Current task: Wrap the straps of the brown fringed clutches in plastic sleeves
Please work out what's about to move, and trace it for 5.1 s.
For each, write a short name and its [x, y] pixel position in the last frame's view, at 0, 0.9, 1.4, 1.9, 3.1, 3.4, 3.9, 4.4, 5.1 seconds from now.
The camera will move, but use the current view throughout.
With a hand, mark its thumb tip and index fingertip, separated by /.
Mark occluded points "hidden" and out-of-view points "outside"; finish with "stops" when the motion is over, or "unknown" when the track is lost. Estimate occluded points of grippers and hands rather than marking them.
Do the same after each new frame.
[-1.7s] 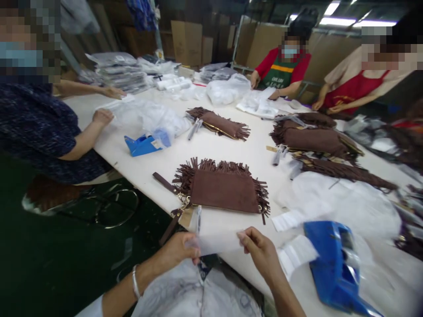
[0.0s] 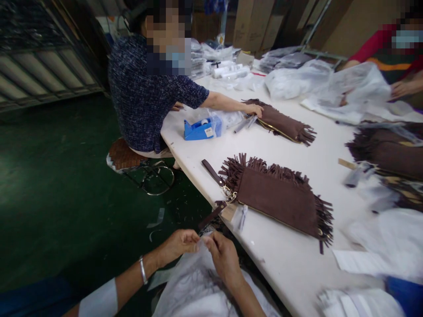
long clear plastic sleeve: [198, 247] [185, 236] [190, 232] [202, 227] [220, 210] [225, 212] [222, 216] [220, 219] [223, 225]
left hand: [199, 248]/[199, 245] [184, 233]/[183, 239] [190, 229]/[190, 234] [202, 226]/[202, 230] [223, 202]/[226, 210] [232, 199]/[233, 208] [237, 194]/[236, 201] [241, 194]/[239, 202] [234, 202]/[230, 205]
right hand: [207, 237]/[211, 250] [204, 219]/[206, 227] [205, 221]/[207, 228] [209, 223]/[206, 227] [228, 203]/[228, 202] [234, 204]/[228, 198] [246, 198]/[238, 195] [243, 199]/[240, 200] [242, 195]/[239, 199]

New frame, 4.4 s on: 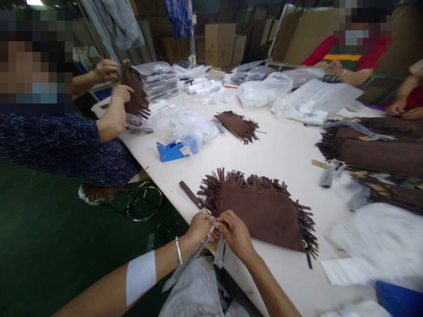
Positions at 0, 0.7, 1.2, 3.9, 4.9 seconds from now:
left hand: [218, 218]/[218, 226] [210, 230]/[208, 232] [212, 233]/[209, 233] unknown
right hand: [220, 223]/[217, 225] [219, 219]/[218, 222] [216, 240]/[216, 240] outside [298, 316]/[289, 300]

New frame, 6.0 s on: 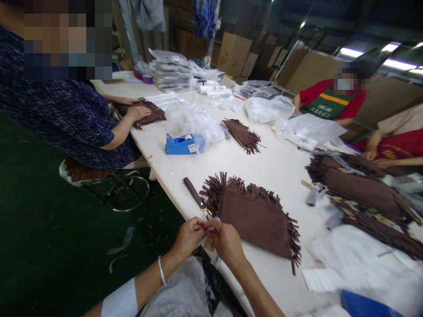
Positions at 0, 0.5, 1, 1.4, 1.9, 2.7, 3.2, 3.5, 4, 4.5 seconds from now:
long clear plastic sleeve: [202, 240] [201, 241] [201, 243] [198, 249] [200, 243] [201, 242] [197, 251] [195, 254] stops
left hand: [208, 231]/[208, 228] [207, 233]/[208, 227] [209, 231]/[209, 225] [208, 231]/[209, 224] [209, 230]/[210, 223] [208, 229]/[208, 218] [209, 232]/[209, 233] [211, 233]/[212, 237] [211, 234]/[213, 237] unknown
right hand: [213, 234]/[206, 231] [212, 234]/[206, 232] [214, 234]/[210, 222] [215, 238]/[211, 221] [217, 235]/[210, 222] [215, 238]/[211, 231] [214, 237]/[212, 233] [218, 236]/[211, 227] [225, 240]/[217, 232] [217, 237]/[215, 239]

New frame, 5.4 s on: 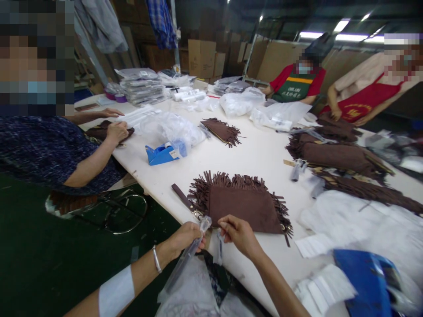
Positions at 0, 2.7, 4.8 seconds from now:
brown fringed clutch: [243, 207] [223, 130] [223, 130]
left hand: [206, 234]/[205, 238] [211, 223]/[212, 219] unknown
right hand: [223, 221]/[220, 226] [305, 232]/[293, 224] [340, 316]/[331, 309]

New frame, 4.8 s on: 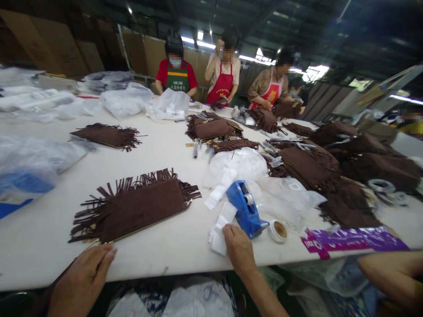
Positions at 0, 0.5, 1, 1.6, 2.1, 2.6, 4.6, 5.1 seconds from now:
clear plastic sleeve: hidden [221, 235] [220, 237] [220, 241] [210, 266] [182, 251] [92, 278] [85, 293]
right hand: [228, 234]/[224, 233] [225, 231]/[226, 238] [226, 232]/[225, 236] [226, 236]/[223, 240] [227, 255]/[227, 263] [186, 246]/[190, 241] unknown

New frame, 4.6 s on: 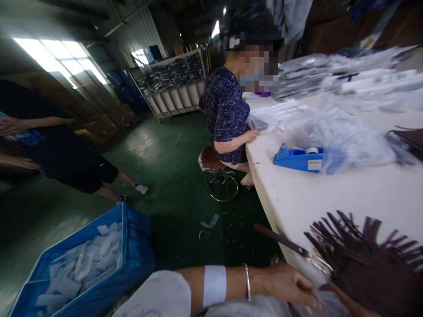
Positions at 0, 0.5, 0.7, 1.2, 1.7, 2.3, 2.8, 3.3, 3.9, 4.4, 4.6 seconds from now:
brown fringed clutch: [383, 280] [383, 280] [383, 280] outside outside outside outside outside outside stops
clear plastic sleeve: [330, 302] [324, 309] [321, 311] outside [296, 306] [299, 298] [291, 301] [294, 301] [299, 315] [304, 316] [308, 314]

